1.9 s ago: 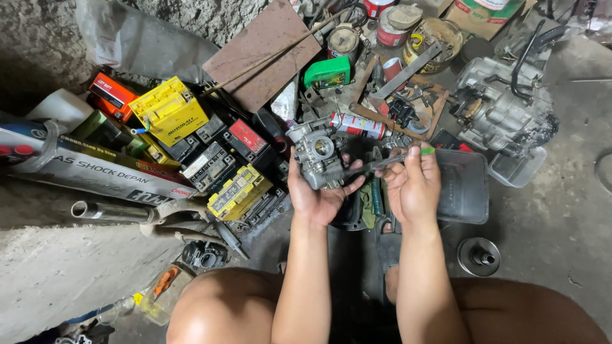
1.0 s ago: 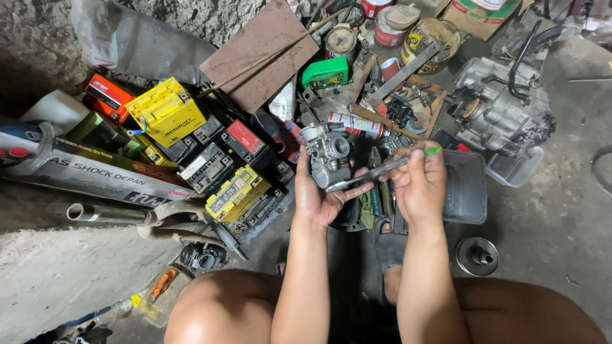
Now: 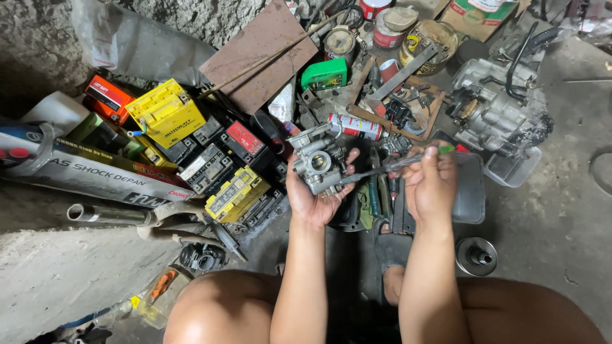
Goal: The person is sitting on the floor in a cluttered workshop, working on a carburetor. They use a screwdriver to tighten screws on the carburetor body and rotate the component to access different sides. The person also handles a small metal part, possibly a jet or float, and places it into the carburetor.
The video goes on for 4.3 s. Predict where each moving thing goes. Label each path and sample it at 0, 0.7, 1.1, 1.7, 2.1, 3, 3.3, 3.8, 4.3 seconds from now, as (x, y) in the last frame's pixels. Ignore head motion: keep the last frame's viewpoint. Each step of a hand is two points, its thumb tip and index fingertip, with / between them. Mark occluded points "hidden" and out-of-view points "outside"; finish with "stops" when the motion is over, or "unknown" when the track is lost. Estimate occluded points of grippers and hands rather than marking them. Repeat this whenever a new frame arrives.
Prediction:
silver metal carburetor: (318, 161) (323, 159) (322, 161) (329, 163) (328, 161) (324, 161) (318, 162) (313, 165) (306, 160)
thin green-handled brush: (392, 166) (391, 164) (392, 161) (394, 162) (399, 162) (399, 160) (421, 162) (361, 179) (387, 164)
left hand: (291, 146)/(337, 145) (307, 152)/(334, 149) (280, 149)/(329, 147) (299, 143)/(343, 152) (301, 143)/(338, 150) (294, 144)/(335, 151) (281, 147)/(326, 144) (275, 151)/(316, 142) (273, 152)/(313, 146)
right hand: (435, 148)/(431, 147) (435, 151)/(432, 150) (433, 149)/(428, 149) (439, 156)/(434, 153) (444, 158)/(441, 156) (445, 153)/(445, 152) (469, 155)/(469, 153) (370, 164)/(370, 164) (413, 150)/(409, 151)

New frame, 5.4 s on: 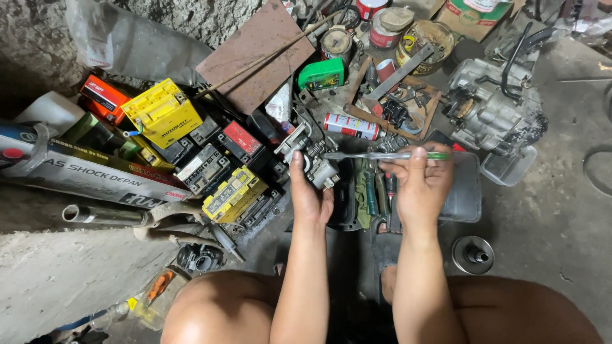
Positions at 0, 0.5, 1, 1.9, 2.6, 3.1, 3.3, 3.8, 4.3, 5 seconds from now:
silver metal carburetor: (309, 158) (306, 157) (309, 157) (307, 156) (312, 155) (310, 159) (309, 159) (319, 162) (323, 163) (332, 163)
thin green-handled brush: (386, 156) (390, 156) (395, 156) (363, 181) (370, 163) (373, 163) (387, 157) (394, 153) stops
left hand: (295, 152)/(307, 149) (297, 156)/(305, 152) (299, 156)/(307, 151) (275, 150)/(313, 142) (301, 156)/(313, 154) (279, 154)/(316, 143) (281, 152)/(312, 146) (295, 157)/(322, 154) (302, 162)/(319, 153) (317, 163)/(323, 159)
right hand: (427, 149)/(429, 148) (431, 146)/(432, 148) (436, 147)/(436, 150) (366, 171)/(366, 169) (405, 150)/(404, 148) (415, 149)/(411, 148) (430, 147)/(427, 145) (437, 148)/(434, 146) (434, 152)/(434, 151) (441, 157)/(442, 153)

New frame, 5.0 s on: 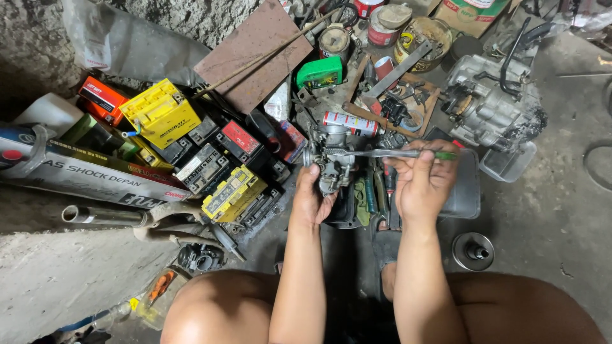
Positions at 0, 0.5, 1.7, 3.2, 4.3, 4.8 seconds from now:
silver metal carburetor: (329, 161) (327, 161) (341, 162) (355, 191) (342, 181) (341, 177)
thin green-handled brush: (392, 154) (395, 151) (435, 155) (432, 169) (437, 156) (408, 167)
left hand: (314, 161)/(320, 157) (307, 161)/(326, 154) (358, 179)/(324, 149) (355, 224)/(344, 171) (346, 211)/(330, 163) (349, 208)/(323, 165)
right hand: (437, 153)/(438, 149) (439, 154)/(441, 148) (484, 165)/(490, 153) (458, 162)/(456, 145) (471, 156)/(477, 149) (436, 161)/(437, 150)

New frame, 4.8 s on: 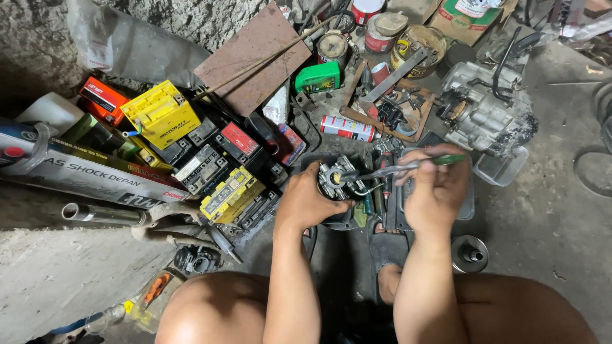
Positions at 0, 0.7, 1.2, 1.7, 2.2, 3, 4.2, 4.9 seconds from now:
silver metal carburetor: (340, 179) (342, 180) (338, 178) (337, 179) (305, 159) stops
thin green-handled brush: (406, 167) (379, 169) (409, 166) (380, 168) (417, 155) (347, 176) (354, 178) (354, 178)
left hand: (349, 208)/(323, 167) (350, 211)/(323, 170) (349, 206)/(318, 170) (351, 208)/(319, 172) (325, 174)/(291, 155) (329, 165)/(282, 146) (329, 165)/(286, 147) (327, 163)/(288, 147)
right hand: (434, 162)/(434, 152) (399, 157)/(398, 151) (428, 170)/(429, 160) (394, 165)/(393, 159) (450, 149)/(453, 145) (350, 172)/(362, 163) (372, 184)/(380, 182) (398, 182)/(403, 182)

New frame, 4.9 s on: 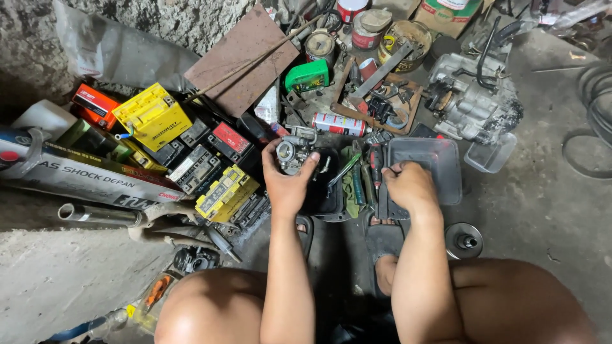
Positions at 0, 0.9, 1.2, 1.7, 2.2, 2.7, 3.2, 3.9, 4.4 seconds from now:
silver metal carburetor: (296, 152) (315, 156) (321, 160) (326, 163) (334, 164) (337, 165) (336, 158) stops
left hand: (320, 155)/(282, 142) (312, 153)/(299, 143) (301, 151)/(292, 145) (303, 150)/(300, 143) (318, 151)/(310, 145) (317, 152)/(318, 144) (316, 154)/(320, 140) (308, 161)/(324, 135) (301, 159)/(319, 134)
right hand: (390, 172)/(396, 172) (373, 173)/(381, 174) (371, 176)/(378, 174) (358, 181)/(356, 171) (333, 198)/(344, 156) (343, 192)/(347, 156) (342, 179)/(353, 152) (353, 167)/(355, 154) (360, 161)/(360, 150)

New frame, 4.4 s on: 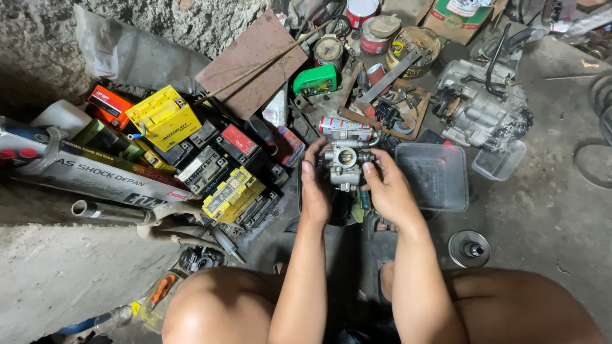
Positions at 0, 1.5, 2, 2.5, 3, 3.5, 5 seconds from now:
left hand: (305, 160)/(324, 136) (313, 157)/(333, 145) (313, 158)/(331, 146) (312, 159)/(331, 147) (312, 158)/(328, 147) (313, 159)/(329, 147) (318, 159)/(322, 143)
right hand: (365, 164)/(365, 152) (367, 162)/(361, 152) (366, 162)/(360, 152) (366, 163)/(361, 153) (365, 164)/(360, 154) (365, 165)/(359, 154) (355, 177)/(357, 162)

